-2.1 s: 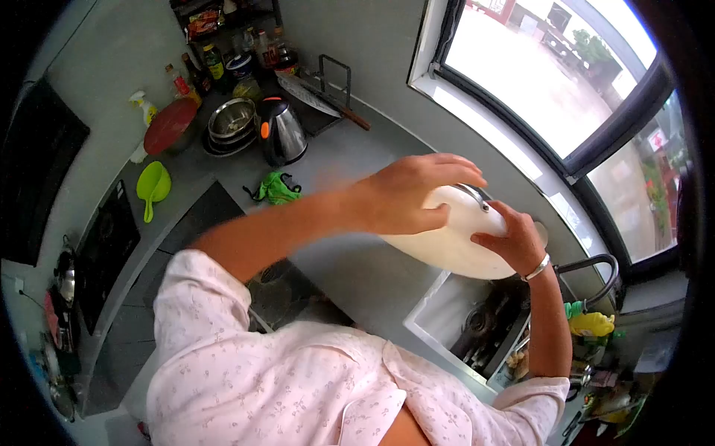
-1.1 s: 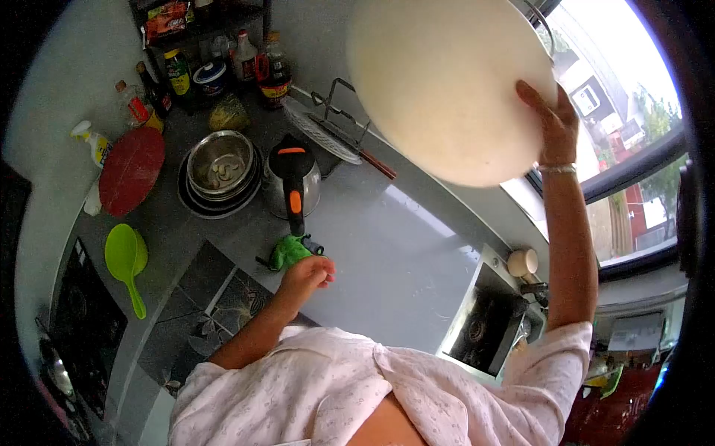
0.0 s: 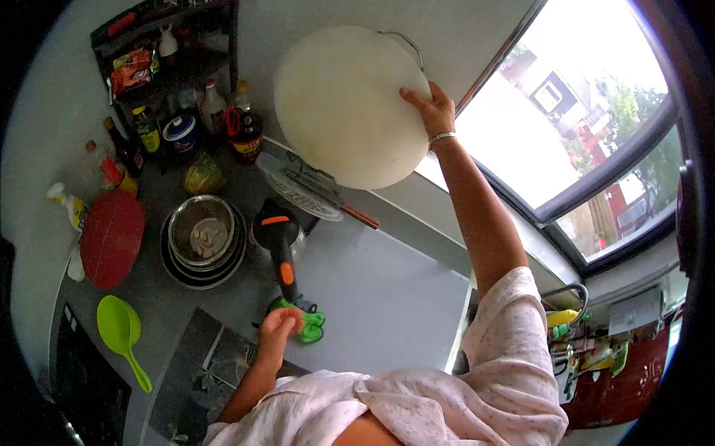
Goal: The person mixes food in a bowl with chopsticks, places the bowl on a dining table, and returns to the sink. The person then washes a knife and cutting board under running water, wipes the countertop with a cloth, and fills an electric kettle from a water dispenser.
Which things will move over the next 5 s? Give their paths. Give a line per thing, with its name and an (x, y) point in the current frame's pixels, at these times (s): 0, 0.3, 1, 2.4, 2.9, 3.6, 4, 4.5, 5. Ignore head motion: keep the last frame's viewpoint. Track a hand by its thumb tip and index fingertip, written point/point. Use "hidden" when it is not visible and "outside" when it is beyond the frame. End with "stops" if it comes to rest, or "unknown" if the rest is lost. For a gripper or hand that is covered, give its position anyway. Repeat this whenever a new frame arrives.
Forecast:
round white cutting board: (352, 107) (356, 111) (364, 123) stops
steel electric kettle with black and orange handle: (278, 236) (278, 236) (278, 240) (267, 283) (286, 293) (336, 337) (375, 367) (423, 356) (465, 348)
green cloth: (307, 323) (307, 323) (307, 323) (358, 259) (445, 258) (352, 335) (467, 339) (394, 350) (394, 350)
left hand: (292, 319)/(297, 313) (287, 311)/(287, 307) (305, 276)/(295, 274) (269, 339)/(266, 333) (292, 342)/(289, 342) (365, 405)/(363, 406) (398, 431)/(394, 427) (434, 424)/(428, 419) (445, 395)/(446, 387)
right hand: (403, 92)/(414, 86) (407, 91)/(425, 80) (416, 159)/(423, 146) (361, 288)/(354, 272) (433, 277)/(438, 267) (387, 361)/(379, 353) (488, 339)/(490, 331) (498, 380)/(505, 367) (485, 408)/(499, 408)

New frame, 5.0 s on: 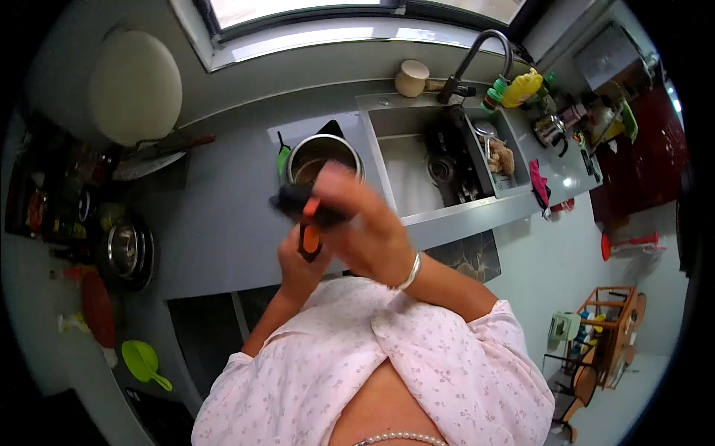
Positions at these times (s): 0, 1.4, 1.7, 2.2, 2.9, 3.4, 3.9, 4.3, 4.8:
steel electric kettle with black and orange handle: (322, 173) (369, 134) (405, 132) (435, 126) (445, 108) (442, 109) (432, 128) (506, 176) (572, 200)
left hand: (328, 241)/(323, 230) (353, 208)/(346, 175) (382, 179)/(379, 168) (427, 163)/(423, 148) (449, 153)/(451, 144) (445, 161)/(447, 151) (441, 183)/(441, 173) (486, 206)/(478, 194) (560, 252)/(568, 233)
right hand: (324, 237)/(323, 227) (366, 195)/(362, 156) (423, 184)/(438, 152) (467, 183)/(472, 174) (452, 185)/(453, 178) (454, 189)/(455, 180) (450, 211)/(455, 198) (528, 217)/(545, 197) (575, 234)/(568, 227)

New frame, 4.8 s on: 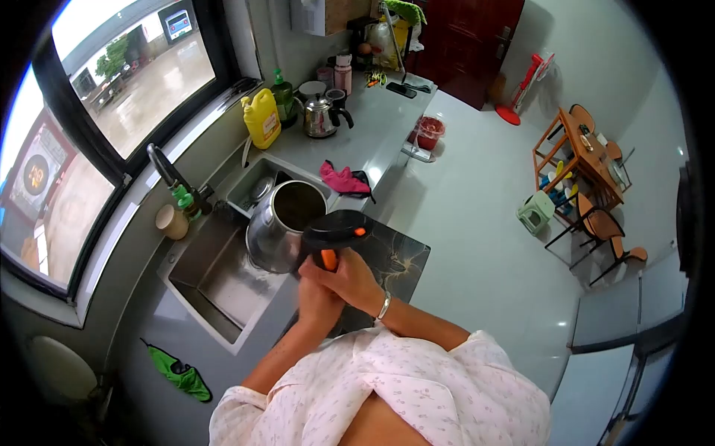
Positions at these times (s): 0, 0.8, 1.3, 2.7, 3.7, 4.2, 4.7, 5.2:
steel electric kettle with black and orange handle: (287, 227) (384, 153) (361, 121) (322, 23) (312, 18) stops
left hand: (344, 279)/(328, 256) (378, 186)/(367, 165) (365, 134)/(322, 120) (304, 19)/(303, 12) outside outside (298, 53)/(293, 53) (344, 112)/(344, 113)
right hand: (306, 271)/(318, 253) (415, 162)/(412, 155) (394, 128)/(390, 119) (333, 17)/(337, 24) (326, 7)/(327, 13) stops

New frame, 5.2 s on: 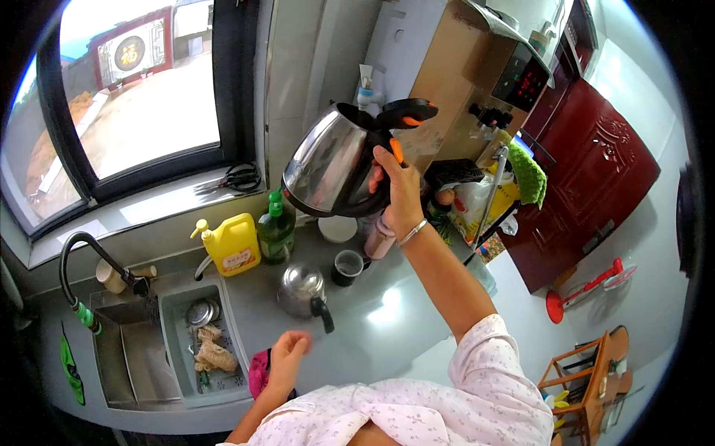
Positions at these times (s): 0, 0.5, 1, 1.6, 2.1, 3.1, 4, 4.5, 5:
left hand: (304, 341)/(307, 337) (316, 355)/(318, 353) stops

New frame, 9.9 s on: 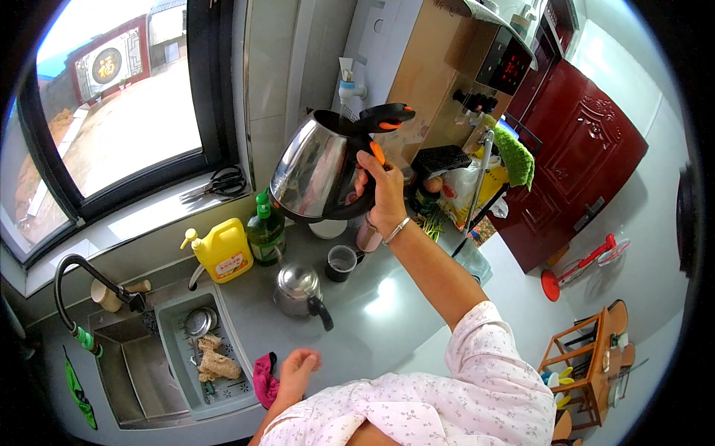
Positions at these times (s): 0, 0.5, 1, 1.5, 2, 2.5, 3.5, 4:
left hand: (314, 358)/(316, 356) (313, 358)/(315, 356) (313, 358)/(316, 356) (314, 358)/(316, 356) (278, 257)/(278, 243) (272, 222)/(286, 215) (262, 229)/(287, 215) (261, 230)/(286, 215)

